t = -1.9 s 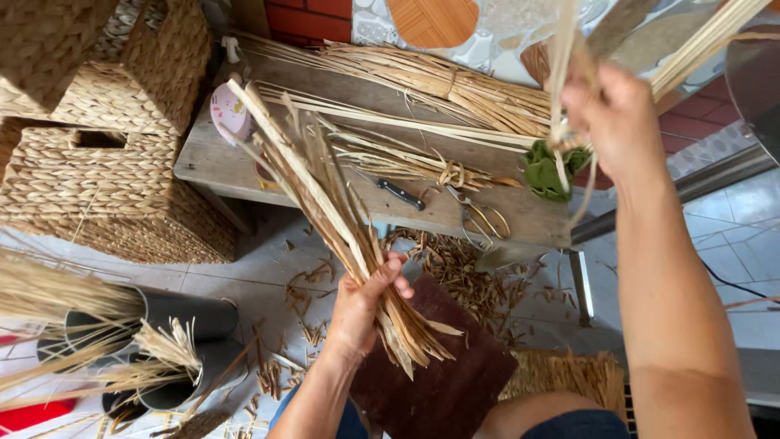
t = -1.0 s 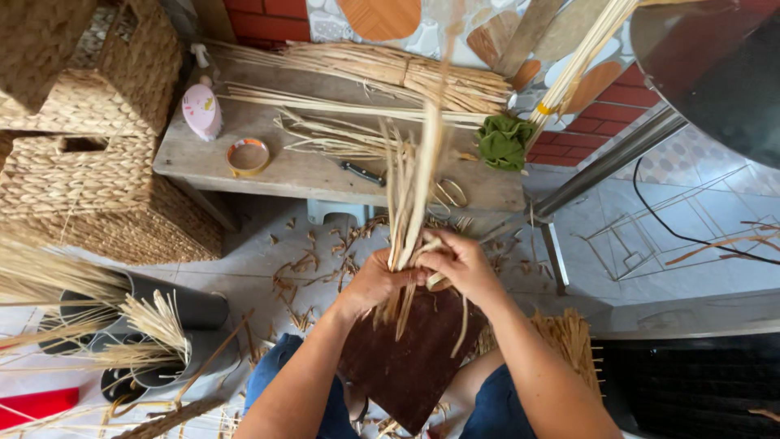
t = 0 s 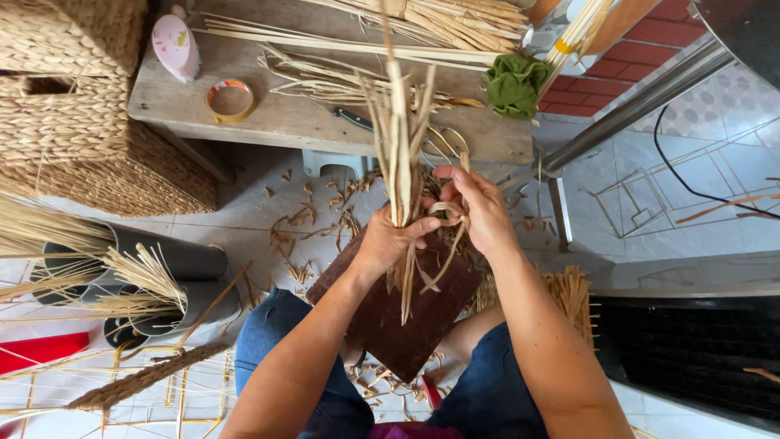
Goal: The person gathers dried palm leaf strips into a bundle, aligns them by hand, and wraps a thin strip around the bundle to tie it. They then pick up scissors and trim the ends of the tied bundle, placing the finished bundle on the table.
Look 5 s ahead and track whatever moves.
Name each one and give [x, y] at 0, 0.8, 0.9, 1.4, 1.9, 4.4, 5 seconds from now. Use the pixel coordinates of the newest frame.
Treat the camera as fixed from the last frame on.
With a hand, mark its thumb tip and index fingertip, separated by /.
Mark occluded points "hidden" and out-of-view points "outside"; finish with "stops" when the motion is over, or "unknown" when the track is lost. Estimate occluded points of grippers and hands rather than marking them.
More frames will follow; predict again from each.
bundle of wide dried leaf strips: [401, 183] [374, 176] [389, 171] [402, 174] [400, 189] hidden [432, 209]
thin dried leaf tying strip: [453, 217] [426, 203] [427, 200] [418, 228] [400, 257] hidden hidden
left hand: [433, 218]/[432, 207] [412, 202]/[411, 193] [421, 208]/[419, 197] [417, 212]/[416, 207] [404, 241]/[407, 239] [317, 265]/[316, 255] [433, 273]/[440, 267]
right hand: [460, 174]/[440, 174] [434, 209]/[430, 196] [433, 209]/[428, 196] [430, 206]/[427, 199] [407, 255]/[407, 252] [540, 204]/[545, 200] [483, 248]/[476, 240]

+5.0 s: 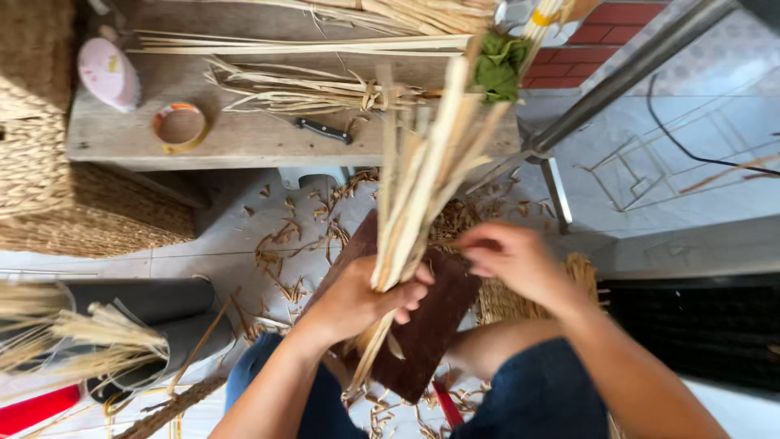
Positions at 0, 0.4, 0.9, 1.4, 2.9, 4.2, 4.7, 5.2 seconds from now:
bundle of wide dried leaf strips: [408, 219] [413, 272] [424, 250] [448, 248] [434, 352] [426, 367] [455, 311] [456, 318]
thin dried leaf tying strip: hidden [368, 252] [455, 281] [414, 253] [440, 258] [442, 276] [456, 259] [456, 249]
left hand: [417, 291]/[424, 282] [429, 294]/[422, 259] [423, 266]/[419, 238] [433, 268]/[436, 229] [435, 249]/[445, 252] [442, 277]/[443, 266] [443, 300]/[446, 294] [453, 278]/[429, 242]
right hand: [472, 250]/[464, 241] [424, 254]/[412, 243] [448, 261]/[439, 257] [424, 271]/[424, 254] [453, 239]/[453, 233] [458, 246]/[451, 237] [484, 223]/[485, 222] [483, 214]/[488, 215]

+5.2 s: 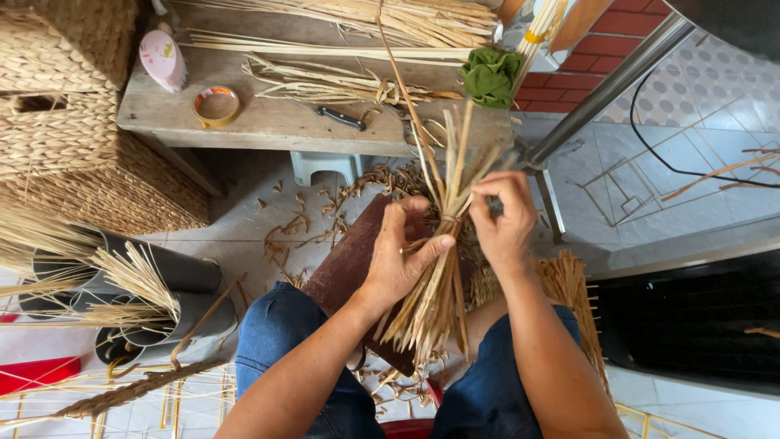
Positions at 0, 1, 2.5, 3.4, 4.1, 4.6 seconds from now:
bundle of wide dried leaf strips: [446, 244] outside [453, 115] stops
bundle of narrow dried leaf strips: [341, 84] [341, 84] [357, 163] [381, 213] [399, 227] [377, 219]
thin dried leaf tying strip: [451, 218] outside hidden hidden hidden hidden
thin dried leaf tying strip: [388, 91] [388, 91] hidden [425, 261] [454, 250] [527, 236]
left hand: [447, 242]/[427, 209] [418, 212]/[413, 189] [396, 179]/[401, 196] [406, 236]/[401, 223] [432, 259]/[426, 250] [409, 247]/[406, 236]
right hand: [476, 188]/[480, 185] [451, 45]/outside [408, 266]/[407, 247] [421, 243]/[414, 236] [469, 221]/[459, 216] [550, 205]/[544, 201]

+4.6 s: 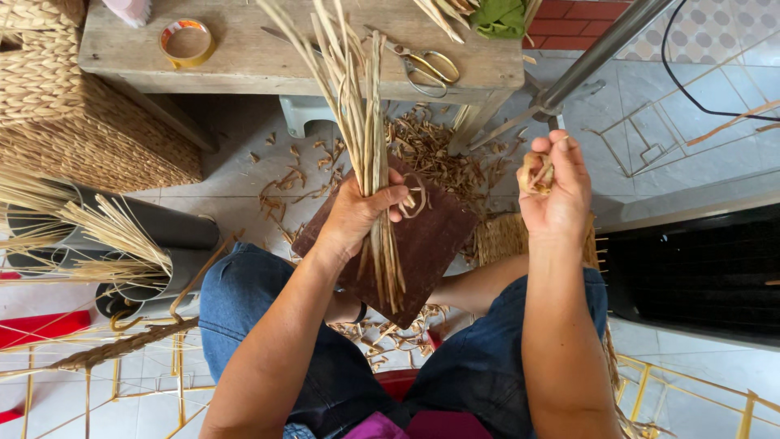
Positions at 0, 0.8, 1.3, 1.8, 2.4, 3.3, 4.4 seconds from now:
bundle of narrow dried leaf strips: [369, 165] [380, 168] [357, 164] [389, 164] [376, 159] [395, 165] [427, 201]
thin dried leaf tying strip: [536, 178] [458, 183] [448, 168] [435, 210] [465, 180] [436, 223] [395, 233]
left hand: [405, 194]/[401, 183] [421, 186]/[423, 184] [395, 170]/[397, 169] [421, 191]/[421, 182] [404, 187]/[403, 191] [425, 195]/[432, 194] [438, 236]/[438, 201]
right hand: [565, 144]/[557, 140] [513, 157]/[508, 152] [534, 156]/[526, 150] [440, 194]/[439, 188] [562, 148]/[556, 148] [453, 187]/[441, 174] [431, 209]/[421, 206]

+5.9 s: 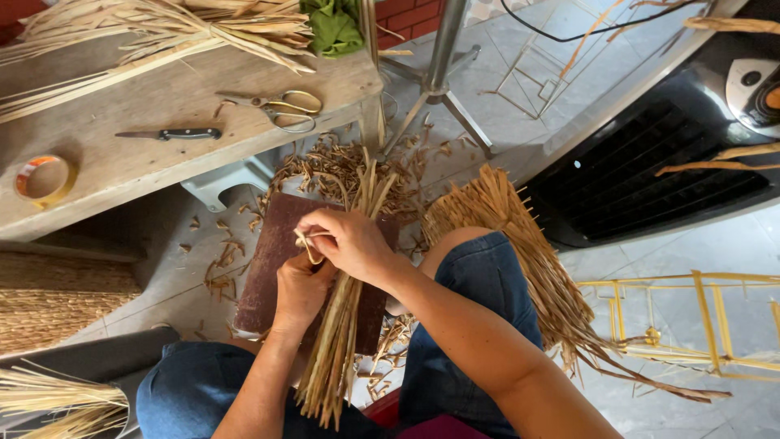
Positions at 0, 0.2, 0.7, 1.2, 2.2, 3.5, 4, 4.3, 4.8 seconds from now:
bundle of narrow dried leaf strips: [344, 293] [337, 291] [335, 279] [333, 305] [337, 302] [313, 280] [332, 302] [335, 300] [322, 265]
thin dried leaf tying strip: [310, 248] [306, 245] [301, 236] [305, 219] [314, 220] [326, 255] [341, 241] [349, 251] [346, 253]
left hand: [334, 257]/[332, 255] [335, 253]/[337, 246] [330, 231]/[332, 226] [326, 229]/[337, 224] [327, 231]/[335, 225] [307, 238]/[300, 236] [307, 238]/[298, 237] [315, 244]/[306, 244] [322, 248]/[313, 244]
right hand: [312, 236]/[303, 223] [316, 236]/[308, 224] [320, 217]/[319, 213] [311, 232]/[307, 225] [326, 223]/[316, 200] [331, 249]/[319, 239] [340, 221]/[325, 211] [336, 222]/[328, 217] [342, 208]/[336, 201]

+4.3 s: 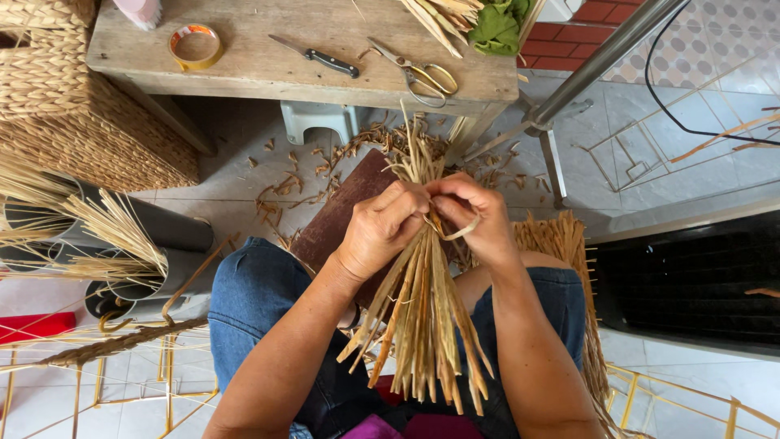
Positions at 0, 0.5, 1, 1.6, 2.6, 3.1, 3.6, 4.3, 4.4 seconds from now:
bundle of narrow dried leaf strips: [422, 268] [428, 232] [451, 189] [431, 185] [510, 195] [460, 157] [426, 68] outside outside
thin dried leaf tying strip: [444, 232] [443, 232] [457, 193] [433, 200] [504, 197] [451, 162] [419, 77] hidden hidden
brass-handled scissors: [418, 73] [418, 73] [418, 73] [418, 73] [418, 73] [418, 73] [425, 71] [433, 69] [434, 69]
left hand: [422, 211]/[420, 207] [427, 217]/[426, 209] [423, 229]/[426, 224] [453, 232]/[446, 212] [469, 276]/[464, 268] [454, 251]/[428, 228] [436, 248]/[419, 225] [446, 248]/[435, 227] [455, 244]/[446, 226]
right hand: [438, 201]/[432, 193] [451, 190]/[453, 182] [483, 173]/[490, 167] [459, 180]/[459, 160] [507, 166]/[504, 142] [425, 217]/[418, 197] [433, 118]/[436, 105] [447, 80]/[449, 70] [443, 84]/[449, 71]

